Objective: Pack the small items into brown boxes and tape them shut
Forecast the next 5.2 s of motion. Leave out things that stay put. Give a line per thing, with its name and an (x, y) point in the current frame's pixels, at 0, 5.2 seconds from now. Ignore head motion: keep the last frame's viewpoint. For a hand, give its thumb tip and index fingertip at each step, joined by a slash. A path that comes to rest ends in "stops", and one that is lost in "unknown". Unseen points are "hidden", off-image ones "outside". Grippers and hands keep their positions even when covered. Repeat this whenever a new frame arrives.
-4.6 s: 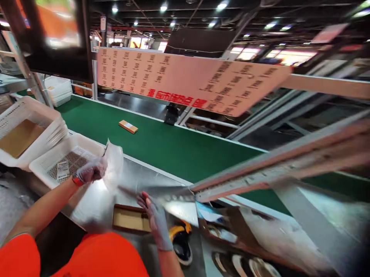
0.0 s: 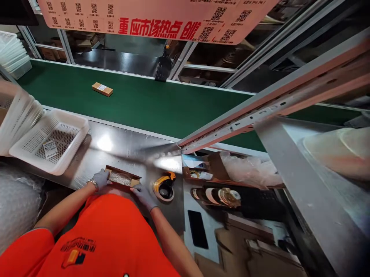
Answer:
yellow tape dispenser: (164, 188) (149, 199)
left hand: (110, 182)/(108, 175) (133, 199)/(137, 181)
right hand: (131, 187)/(134, 194) (154, 208)/(151, 199)

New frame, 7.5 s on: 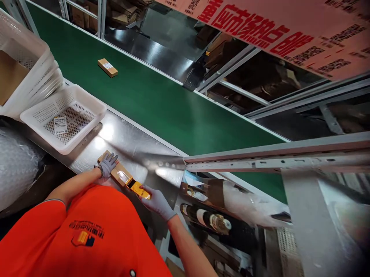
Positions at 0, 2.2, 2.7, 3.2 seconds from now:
narrow brown cardboard box: (116, 171) (119, 165) (123, 163) (120, 160)
yellow tape dispenser: (138, 190) (161, 183) stops
white printed shipping label: (60, 125) hidden hidden (96, 130)
right hand: (140, 197)/(138, 188) (125, 171)/(132, 164) (123, 174)/(132, 167) (119, 161)/(125, 156)

